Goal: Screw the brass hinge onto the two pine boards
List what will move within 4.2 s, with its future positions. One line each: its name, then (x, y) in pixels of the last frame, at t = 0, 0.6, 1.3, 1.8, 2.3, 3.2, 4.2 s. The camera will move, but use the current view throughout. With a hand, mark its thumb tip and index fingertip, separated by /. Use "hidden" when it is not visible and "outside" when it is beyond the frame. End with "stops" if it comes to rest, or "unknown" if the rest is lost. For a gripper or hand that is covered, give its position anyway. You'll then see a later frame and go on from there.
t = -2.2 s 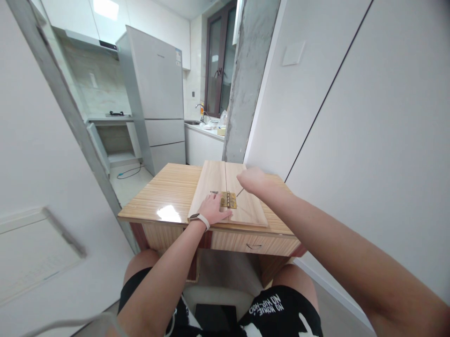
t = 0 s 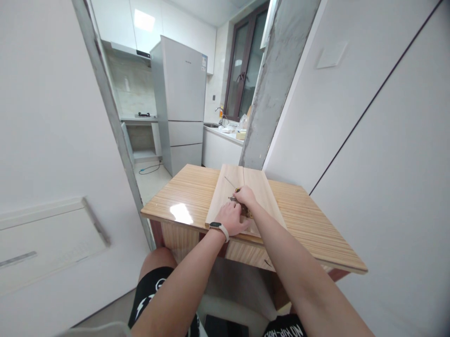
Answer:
yellow and black screwdriver: (236, 189) (249, 182) (256, 196) (250, 196) (247, 198) (251, 189) (254, 190)
left hand: (250, 221)/(241, 214) (250, 222)/(241, 215) (251, 222)/(241, 214) (250, 222)/(242, 213) (251, 222)/(242, 213) (255, 195)/(258, 190) (257, 198)/(257, 193)
right hand: (234, 194)/(236, 195) (252, 186)/(252, 182) (263, 177)/(258, 190) (255, 178)/(250, 190) (248, 175)/(251, 186) (248, 180)/(256, 185) (253, 191)/(252, 186)

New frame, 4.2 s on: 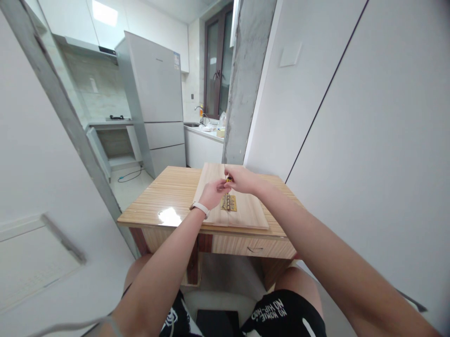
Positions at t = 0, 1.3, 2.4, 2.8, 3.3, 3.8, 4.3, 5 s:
left hand: (231, 190)/(232, 185) (231, 191)/(230, 187) (227, 190)/(223, 188) (230, 191)/(228, 180) (231, 191)/(228, 188) (233, 192)/(233, 183) (229, 192)/(227, 189) (230, 190)/(225, 190)

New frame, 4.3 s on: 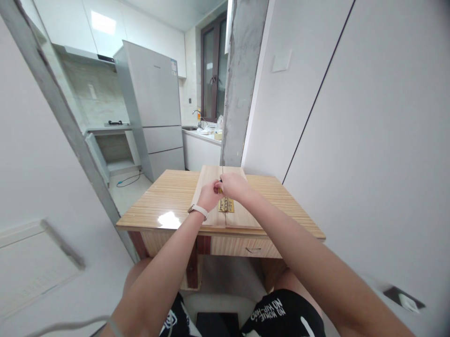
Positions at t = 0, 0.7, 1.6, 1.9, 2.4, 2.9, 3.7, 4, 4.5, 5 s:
left hand: (225, 194)/(223, 191) (225, 192)/(221, 191) (225, 191)/(220, 190) (228, 192)/(227, 181) (227, 190)/(223, 189) (229, 191)/(228, 183) (229, 191)/(227, 184) (228, 192)/(221, 190) (230, 192)/(229, 186) (228, 193)/(224, 191)

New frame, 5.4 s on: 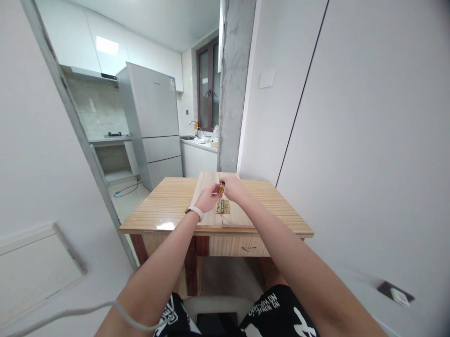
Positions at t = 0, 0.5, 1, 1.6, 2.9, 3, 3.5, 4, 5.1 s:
yellow and black screwdriver: (222, 188) (222, 189) (219, 189) (220, 188) (225, 189) (228, 187) (242, 188) (239, 194) (227, 192)
small metal screw: hidden hidden (220, 204) (220, 204) (219, 202) (216, 201) (209, 200) hidden hidden
left hand: (224, 193)/(224, 189) (224, 194)/(224, 189) (225, 194)/(223, 190) (226, 195)/(224, 188) (220, 207)/(219, 208) (216, 202)/(216, 202) (208, 202)/(211, 198) (208, 207)/(208, 202) (208, 207)/(208, 204)
right hand: (221, 186)/(221, 188) (223, 188)/(220, 185) (219, 186)/(219, 186) (220, 188)/(219, 186) (226, 190)/(224, 190) (228, 188)/(227, 187) (241, 188)/(241, 185) (238, 194)/(239, 189) (221, 178)/(221, 184)

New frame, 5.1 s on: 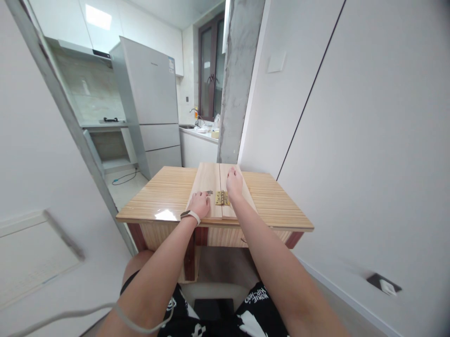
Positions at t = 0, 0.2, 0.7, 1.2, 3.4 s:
left hand: (209, 199)/(209, 196) (208, 199)/(209, 196) (209, 199)/(209, 196) (226, 186)/(226, 173) (235, 182)/(239, 174)

